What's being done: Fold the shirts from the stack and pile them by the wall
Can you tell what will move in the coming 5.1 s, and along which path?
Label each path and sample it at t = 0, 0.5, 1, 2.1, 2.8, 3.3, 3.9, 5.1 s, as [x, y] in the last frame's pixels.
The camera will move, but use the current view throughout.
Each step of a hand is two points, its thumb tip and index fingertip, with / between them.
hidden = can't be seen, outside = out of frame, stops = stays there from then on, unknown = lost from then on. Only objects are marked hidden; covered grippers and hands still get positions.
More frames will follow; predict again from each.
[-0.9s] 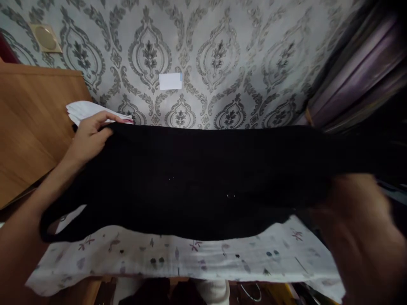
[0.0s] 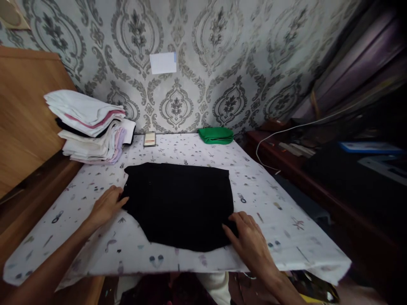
black sleeveless top: [180, 204] [181, 213] [186, 215] [174, 203] [175, 201] [177, 202] [181, 203] [181, 204]
left hand: [127, 196]/[120, 199] [107, 203]/[102, 202] [158, 170]/[162, 169] [131, 175]/[126, 176] [164, 226]/[172, 215] [152, 244]/[160, 247] [171, 185]/[175, 182] [163, 158]/[164, 158]
right hand: [224, 221]/[227, 222] [242, 224]/[244, 224] [222, 178]/[217, 176] [223, 200]/[224, 191] [232, 217]/[229, 210] [246, 228]/[243, 226] [206, 191]/[201, 189] [213, 161]/[208, 157]

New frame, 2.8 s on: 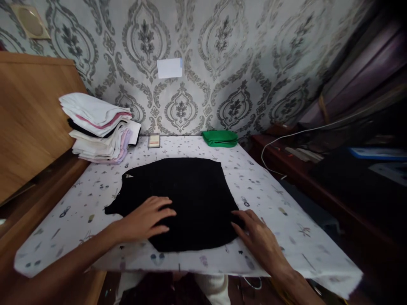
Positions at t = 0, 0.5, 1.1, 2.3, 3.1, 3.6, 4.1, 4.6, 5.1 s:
black sleeveless top: [177, 202] [180, 202] [183, 204] [183, 205] [184, 210] [184, 204] [180, 197] [179, 189] [178, 189]
left hand: [165, 225]/[174, 215] [153, 242]/[161, 246] [173, 185]/[177, 182] [166, 159]/[167, 159] [176, 180]/[175, 169] [167, 230]/[172, 216] [157, 217]/[163, 219] [165, 192]/[162, 189] [170, 188]/[169, 175]
right hand: [234, 219]/[231, 213] [248, 232]/[245, 230] [208, 193]/[204, 191] [216, 164]/[212, 160] [199, 178]/[196, 169] [236, 223]/[229, 209] [246, 217]/[240, 215] [229, 189]/[229, 183] [217, 183]/[215, 177]

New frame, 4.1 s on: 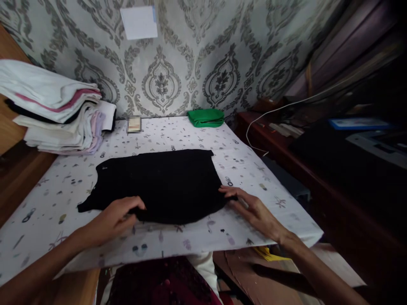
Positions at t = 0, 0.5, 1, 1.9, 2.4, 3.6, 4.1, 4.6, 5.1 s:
black sleeveless top: [160, 185] [161, 175] [160, 175] [162, 177] [158, 177] [159, 176] [157, 177] [161, 177] [161, 176]
left hand: [136, 209]/[143, 209] [145, 181]/[143, 178] [151, 176]/[149, 162] [127, 169]/[118, 159] [101, 160]/[109, 158] [165, 173]/[158, 158] [199, 171]/[191, 156] [147, 160]/[145, 150] [105, 165]/[100, 167]
right hand: [228, 197]/[222, 196] [213, 170]/[213, 164] [200, 165]/[199, 159] [187, 165]/[191, 156] [188, 164]/[192, 155] [218, 161]/[218, 165] [205, 164]/[206, 164] [207, 162]/[209, 157] [88, 208]/[86, 205]

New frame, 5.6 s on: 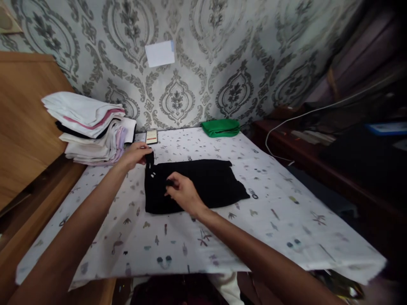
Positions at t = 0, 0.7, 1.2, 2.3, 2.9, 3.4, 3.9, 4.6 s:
black sleeveless top: [193, 184] [197, 184] [194, 185] [194, 185] [212, 187] [218, 179] [217, 181] [216, 183]
left hand: [154, 151]/[148, 151] [173, 184]/[174, 180] [154, 205]/[166, 196] [155, 176]/[152, 175] [213, 172]/[211, 161] [228, 184]/[226, 168] [232, 187]/[228, 174] [190, 157]/[190, 153]
right hand: [167, 188]/[164, 185] [189, 181]/[189, 178] [180, 163]/[174, 157] [177, 166]/[172, 162] [225, 159]/[201, 163] [225, 167]/[219, 153] [221, 163]/[213, 152] [214, 163]/[209, 158]

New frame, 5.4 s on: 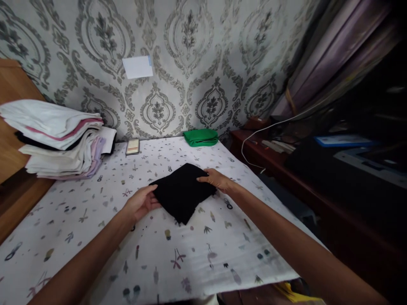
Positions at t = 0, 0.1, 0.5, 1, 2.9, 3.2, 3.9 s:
black sleeveless top: [184, 191] [184, 192] [193, 161] [204, 127] [202, 131] stops
white FILA shirt: [48, 117] [48, 117] [48, 117] [48, 117] [43, 112] [47, 108] [132, 210]
left hand: [159, 186]/[162, 187] [166, 188]/[167, 189] [179, 163]/[176, 156] [191, 128]/[187, 122] [57, 131]/[56, 132] [40, 87]/[47, 96] [155, 163]/[162, 153]
right hand: [194, 179]/[197, 177] [195, 179]/[198, 179] [210, 156]/[210, 154] [216, 127]/[216, 124] [147, 214]/[141, 208] [146, 206]/[141, 207] [161, 162]/[156, 160]

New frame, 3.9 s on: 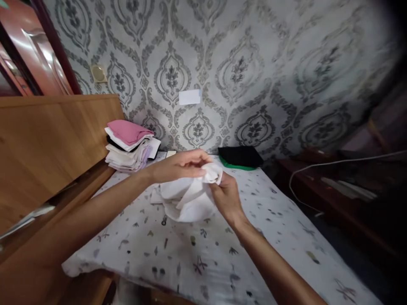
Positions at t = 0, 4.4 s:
white FILA shirt: [189, 197] [193, 226]
right hand: [204, 174]/[199, 171] [256, 188]/[259, 190]

